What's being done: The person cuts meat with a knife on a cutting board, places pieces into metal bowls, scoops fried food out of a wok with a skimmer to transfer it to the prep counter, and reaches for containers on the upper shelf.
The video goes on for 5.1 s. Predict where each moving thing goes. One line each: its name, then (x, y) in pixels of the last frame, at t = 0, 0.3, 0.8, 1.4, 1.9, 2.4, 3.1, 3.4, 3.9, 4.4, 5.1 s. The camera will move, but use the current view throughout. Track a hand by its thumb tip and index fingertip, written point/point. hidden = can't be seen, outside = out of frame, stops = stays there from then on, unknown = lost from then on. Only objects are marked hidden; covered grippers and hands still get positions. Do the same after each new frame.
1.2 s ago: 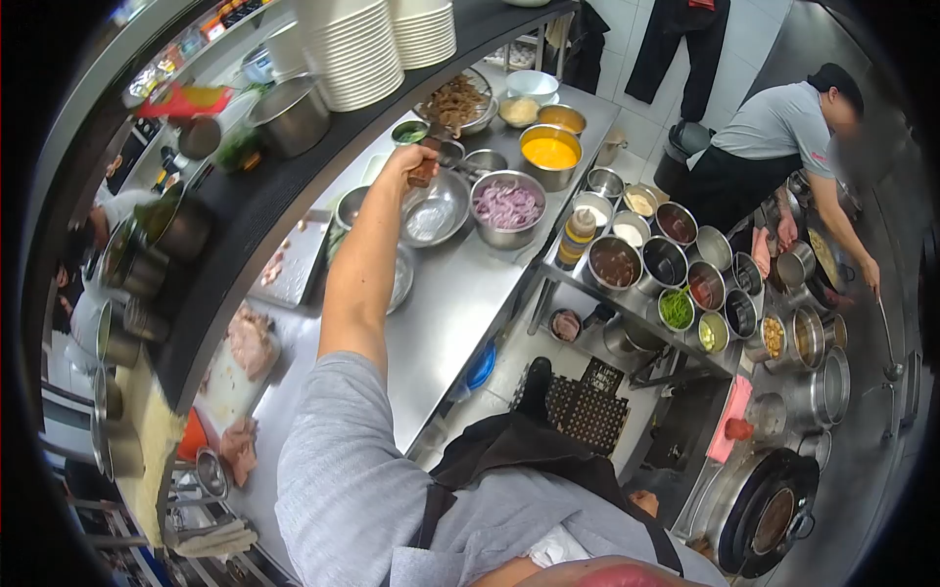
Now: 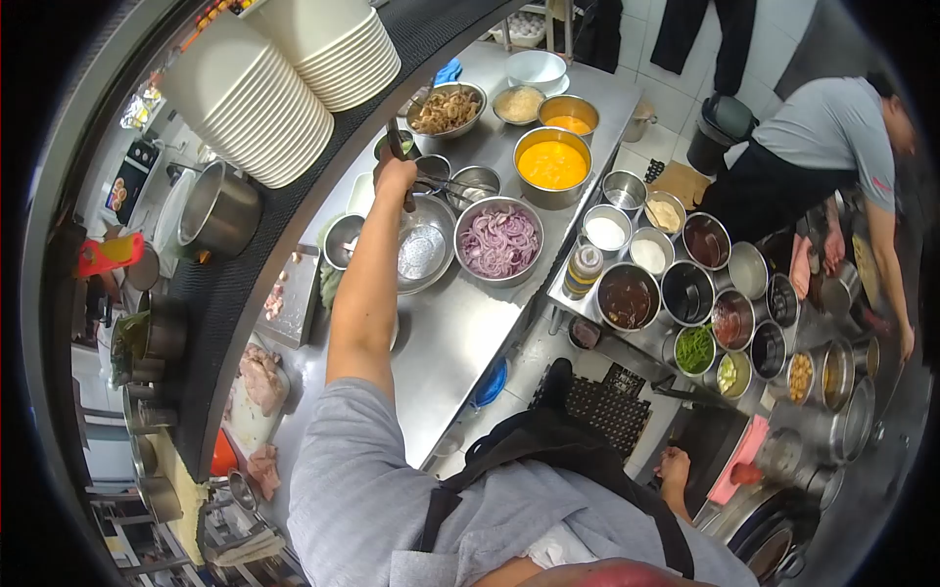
wire mesh skimmer with wooden handle: (394, 144) (428, 150) (725, 490) (829, 531) (830, 501) (785, 489) hidden hidden hidden hidden hidden
left hand: (407, 166)/(393, 152) (405, 227)/(407, 220) (562, 498)/(596, 456) (798, 476)/(811, 466) (775, 468)/(774, 462) (650, 418)/(643, 411) (485, 512)/(483, 505) (426, 514)/(429, 511) (415, 540)/(418, 537) (325, 566)/(324, 547) (114, 496)/(109, 490)
right hand: (667, 454)/(665, 452) (634, 499)/(633, 501) (610, 563)/(612, 558) outside (672, 576)/(675, 572) (704, 453)/(704, 443) (598, 473)/(596, 469) (559, 452)/(560, 446) (495, 446)/(495, 440) (523, 456)/(523, 456) (496, 477)/(502, 471)

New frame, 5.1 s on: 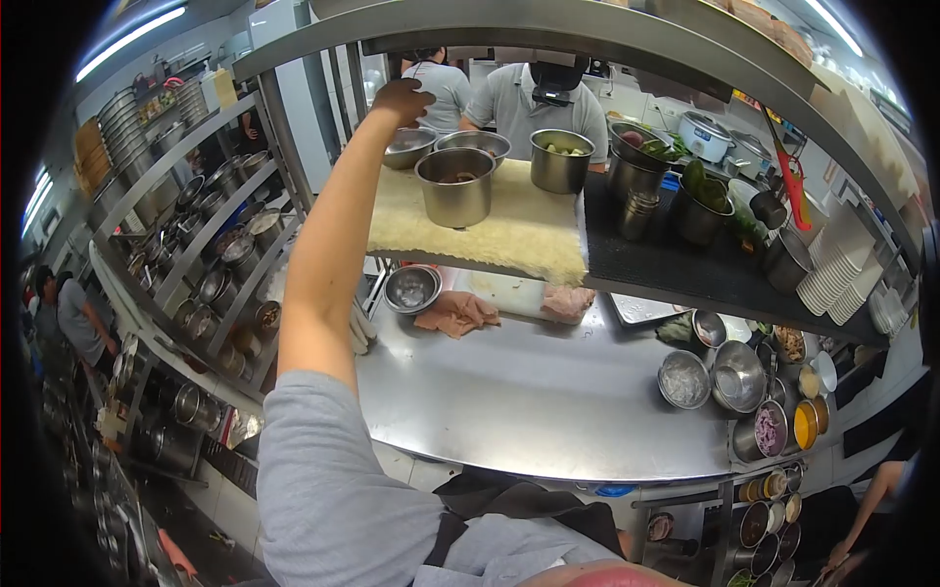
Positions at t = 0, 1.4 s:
left hand: (431, 97)/(422, 89) (453, 60)/(456, 60)
right hand: (605, 539)/(610, 540) (574, 541)/(581, 547)

